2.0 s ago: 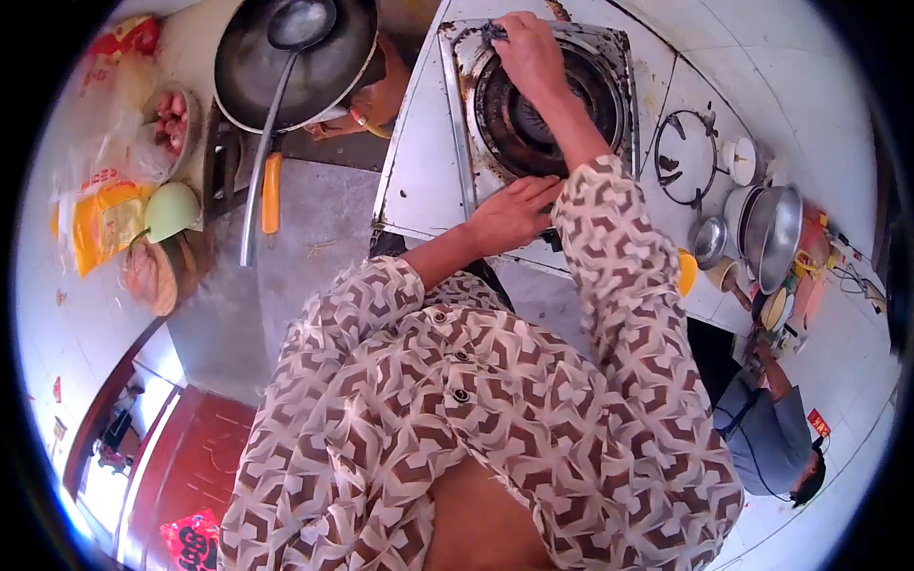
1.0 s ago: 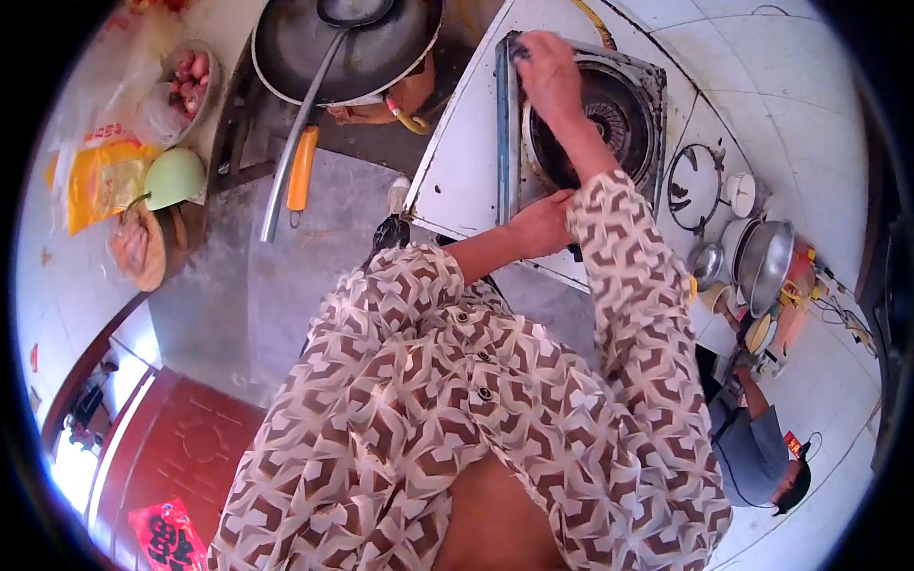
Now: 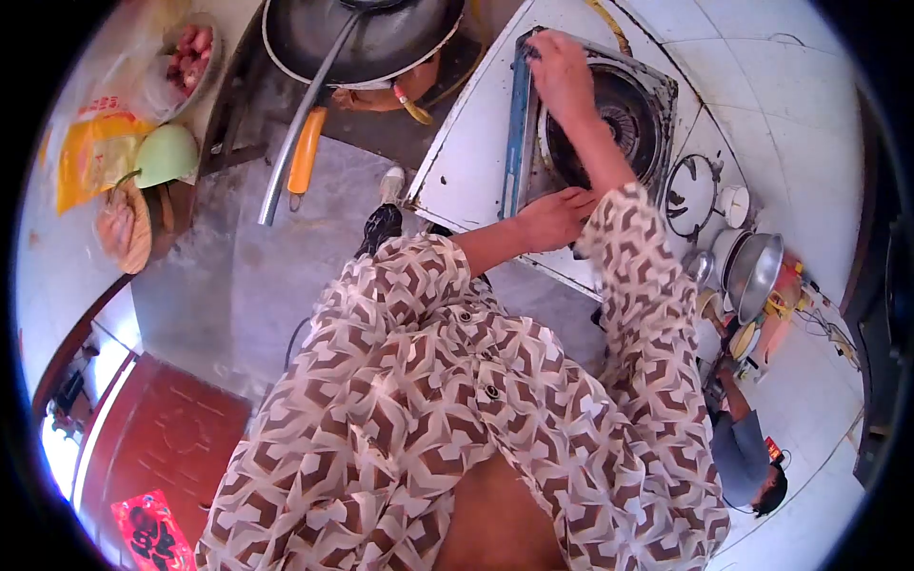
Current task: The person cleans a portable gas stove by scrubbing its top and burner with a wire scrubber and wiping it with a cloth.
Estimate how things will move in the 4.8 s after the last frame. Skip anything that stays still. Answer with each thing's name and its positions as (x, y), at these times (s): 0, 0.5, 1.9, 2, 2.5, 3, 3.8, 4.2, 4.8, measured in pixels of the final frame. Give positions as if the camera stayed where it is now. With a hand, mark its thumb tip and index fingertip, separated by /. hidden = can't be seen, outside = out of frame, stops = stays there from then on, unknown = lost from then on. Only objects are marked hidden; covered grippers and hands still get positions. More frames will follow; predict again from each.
dark steel wire scrubber: (531, 51) (543, 20) (568, 48) (553, 50) (529, 128) (564, 172) (563, 148) (546, 135) (542, 139)
left hand: (570, 231)/(588, 222) (575, 232)/(601, 223) (577, 233)/(595, 224) (576, 233)/(595, 224) (557, 258)/(573, 251) (516, 201)/(524, 192) (532, 191)/(539, 145) (525, 185)/(514, 133) (529, 187)/(508, 132)
right hand: (533, 58)/(529, 40) (541, 32)/(543, 18) (571, 53)/(569, 39) (558, 56)/(554, 42) (539, 144)/(531, 126) (565, 184)/(567, 172) (554, 168)/(557, 154) (543, 156)/(545, 143) (542, 160)/(541, 144)

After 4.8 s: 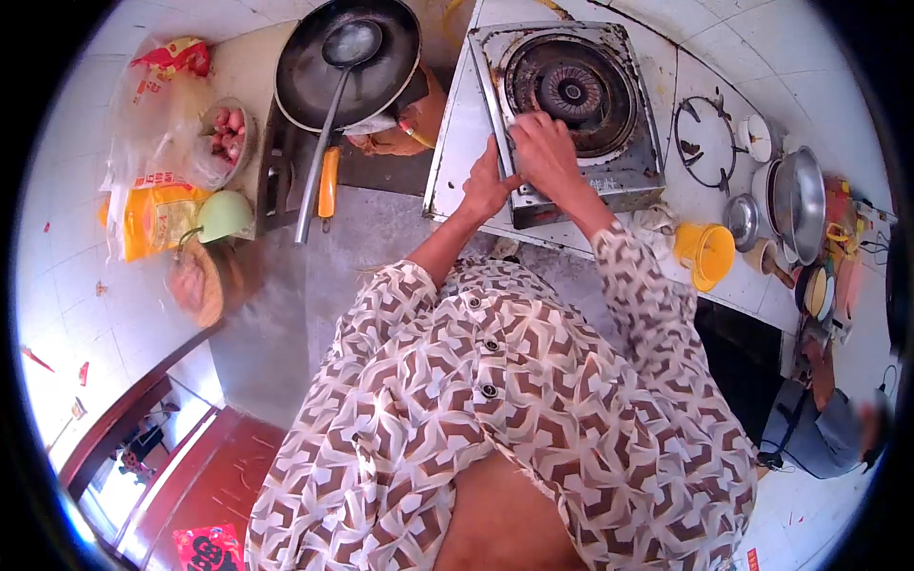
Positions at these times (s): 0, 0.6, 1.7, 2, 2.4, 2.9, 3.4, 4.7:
dark steel wire scrubber: (516, 128) (508, 114) (516, 84) (507, 43) (511, 30) (509, 38) (505, 49) (511, 88)
left hand: (524, 179)/(489, 134) (527, 180)/(492, 135) (545, 186)/(504, 139) (545, 186)/(505, 140) (546, 191)/(506, 144) (545, 188)/(505, 142) stops
right hand: (522, 148)/(516, 133) (511, 119)/(506, 107) (526, 92)/(517, 86) (515, 55)/(510, 52) (516, 44)/(513, 38) (515, 46)/(510, 41) (513, 54)/(506, 49) (520, 95)/(516, 93)

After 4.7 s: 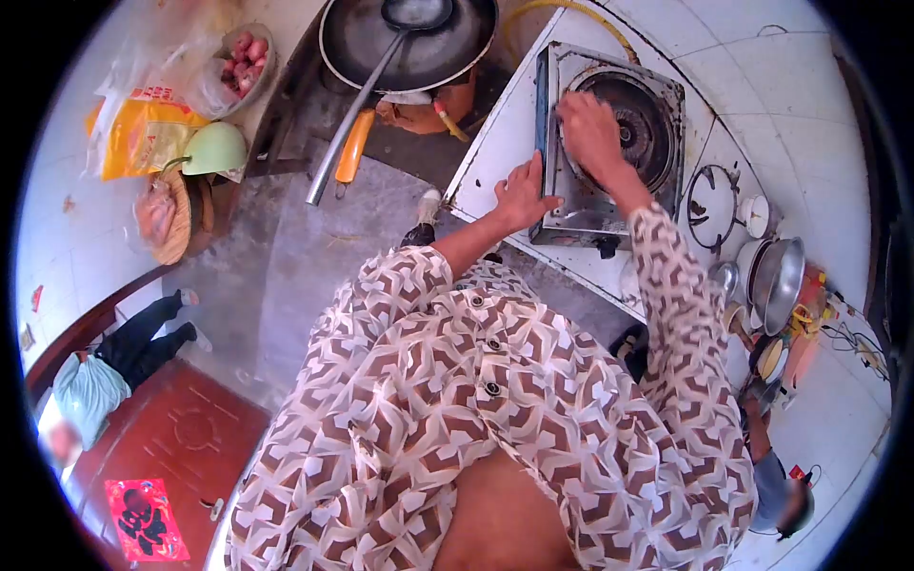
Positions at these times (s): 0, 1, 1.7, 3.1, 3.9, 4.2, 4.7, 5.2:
dark steel wire scrubber: (561, 108) (553, 176) (554, 213) (615, 208) (636, 207) (633, 212) (598, 207) (575, 183)
left hand: (560, 204)/(532, 152) (521, 213)/(513, 169) (359, 244)/(350, 234) (374, 220)/(370, 214) (354, 227)/(355, 225) (357, 232)/(357, 227) stops
right hand: (567, 117)/(564, 114) (558, 187)/(555, 179) (558, 224)/(555, 215) (615, 217)/(613, 206) (637, 212)/(637, 206) (641, 215)/(640, 206) (598, 216)/(599, 208) (579, 192)/(579, 185)

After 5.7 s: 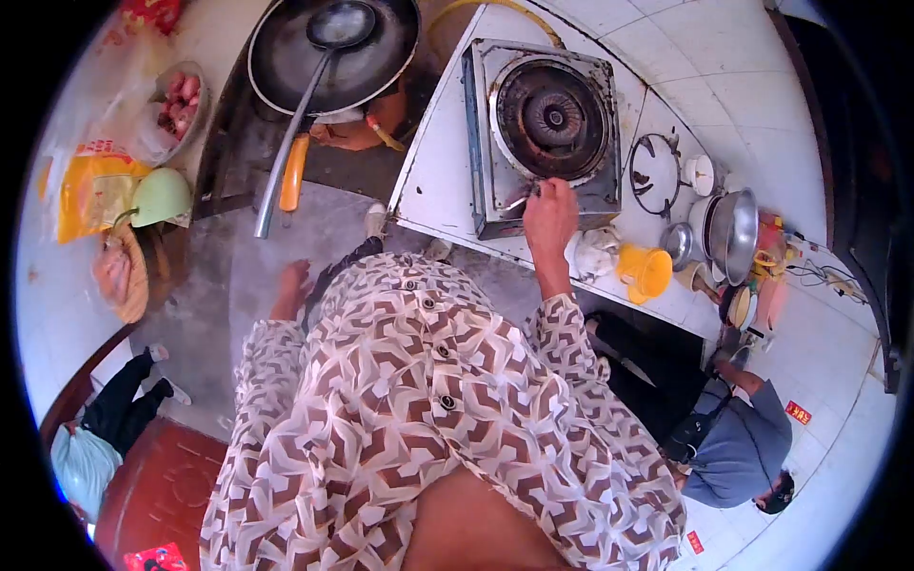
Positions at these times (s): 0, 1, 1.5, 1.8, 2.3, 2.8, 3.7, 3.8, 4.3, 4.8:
dark steel wire scrubber: (537, 190) (543, 200) (603, 210) (485, 215) (493, 193) (577, 178) (550, 170) (583, 177) (582, 191) (563, 199)
left hand: (304, 262)/(306, 261) (303, 246)/(305, 243) (301, 247)/(305, 243) (354, 207)/(347, 194) (481, 211)/(509, 181) (559, 186)/(594, 168) (541, 176)/(568, 167) (572, 183)/(598, 175) (568, 191)/(595, 192) (549, 203)/(578, 200)
right hand: (532, 190)/(533, 183) (540, 208)/(544, 195) (592, 209)/(598, 201) (482, 223)/(488, 206) (521, 233)/(518, 217) (537, 252)/(538, 239) (505, 285)/(510, 276) (503, 288)/(508, 278) (496, 290)/(499, 282) (506, 289)/(503, 282)

